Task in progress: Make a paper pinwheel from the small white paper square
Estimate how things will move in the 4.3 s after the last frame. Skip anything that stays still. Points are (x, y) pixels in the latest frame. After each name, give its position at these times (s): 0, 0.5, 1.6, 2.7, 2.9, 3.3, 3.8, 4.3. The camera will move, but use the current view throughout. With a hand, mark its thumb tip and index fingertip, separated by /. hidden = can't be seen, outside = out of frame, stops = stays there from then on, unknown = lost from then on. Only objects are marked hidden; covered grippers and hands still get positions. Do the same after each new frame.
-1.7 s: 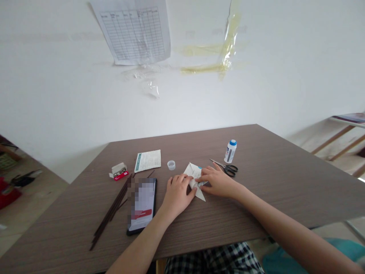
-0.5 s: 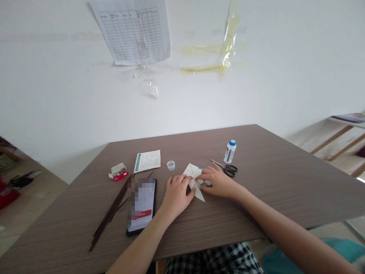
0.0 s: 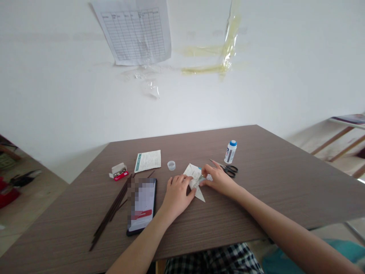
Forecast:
right hand: (200, 184)/(200, 177) (200, 183)/(198, 186) (200, 185)/(197, 185) (201, 186)/(199, 186) (200, 187)/(196, 184) stops

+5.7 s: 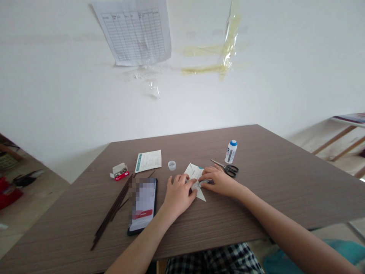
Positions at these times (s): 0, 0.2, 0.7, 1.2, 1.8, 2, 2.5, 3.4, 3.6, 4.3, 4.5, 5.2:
right hand: (200, 185)/(197, 185) (200, 185)/(196, 184) (200, 185)/(196, 185) (199, 187)/(195, 184) (199, 185)/(195, 183) (198, 183)/(195, 181) (198, 187)/(194, 185) (198, 183)/(195, 184) (199, 184)/(195, 185) (196, 181)/(199, 186) (197, 178)/(200, 186) (196, 181)/(197, 185)

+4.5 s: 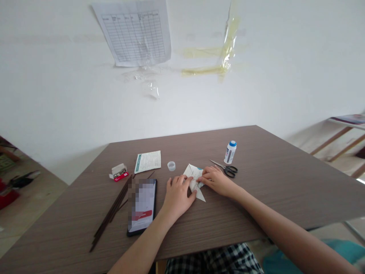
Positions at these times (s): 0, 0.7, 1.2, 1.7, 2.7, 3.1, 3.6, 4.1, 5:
left hand: (193, 190)/(193, 179) (193, 190)/(194, 179) (193, 190)/(194, 180) (192, 191)/(194, 180) (193, 190)/(193, 180) (192, 191)/(194, 180) (189, 189)/(194, 179) (185, 186)/(191, 177) (189, 185)/(190, 175)
right hand: (196, 179)/(200, 187) (196, 182)/(197, 185) (196, 180)/(198, 185) (196, 182)/(197, 185) (197, 187)/(194, 185) (197, 186)/(194, 183) (201, 178)/(196, 176) (209, 178)/(195, 175) (203, 183)/(198, 175)

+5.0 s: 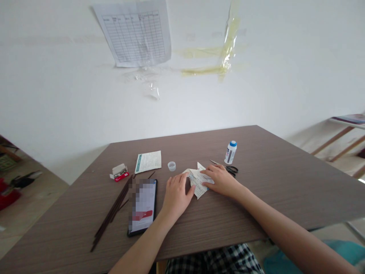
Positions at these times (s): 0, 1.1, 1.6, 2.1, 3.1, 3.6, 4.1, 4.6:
white printed paper pinwheel: (197, 180) (200, 179) (203, 181) (203, 182) (203, 186) (203, 184) stops
glue bottle with blue top: (230, 153) (231, 153) (228, 150) (213, 158) (201, 170) (204, 169) (210, 164) (220, 158)
left hand: (189, 185)/(191, 175) (192, 186)/(194, 177) (193, 188)/(196, 178) stops
right hand: (203, 183)/(198, 175) (229, 158)/(222, 148) (231, 154)/(224, 144) (204, 162)/(206, 166) (196, 178)/(204, 178) (197, 176)/(206, 177) (201, 169)/(204, 171) unknown

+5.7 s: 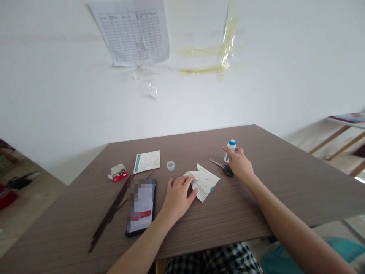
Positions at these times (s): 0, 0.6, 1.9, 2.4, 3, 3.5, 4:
white printed paper pinwheel: (202, 181) (197, 180) stops
right hand: (231, 156)/(222, 148) (205, 178)/(203, 177) (202, 185)/(202, 188) (198, 177)/(199, 179) (198, 176)/(196, 177) (198, 176)/(196, 179) (200, 182)/(194, 179)

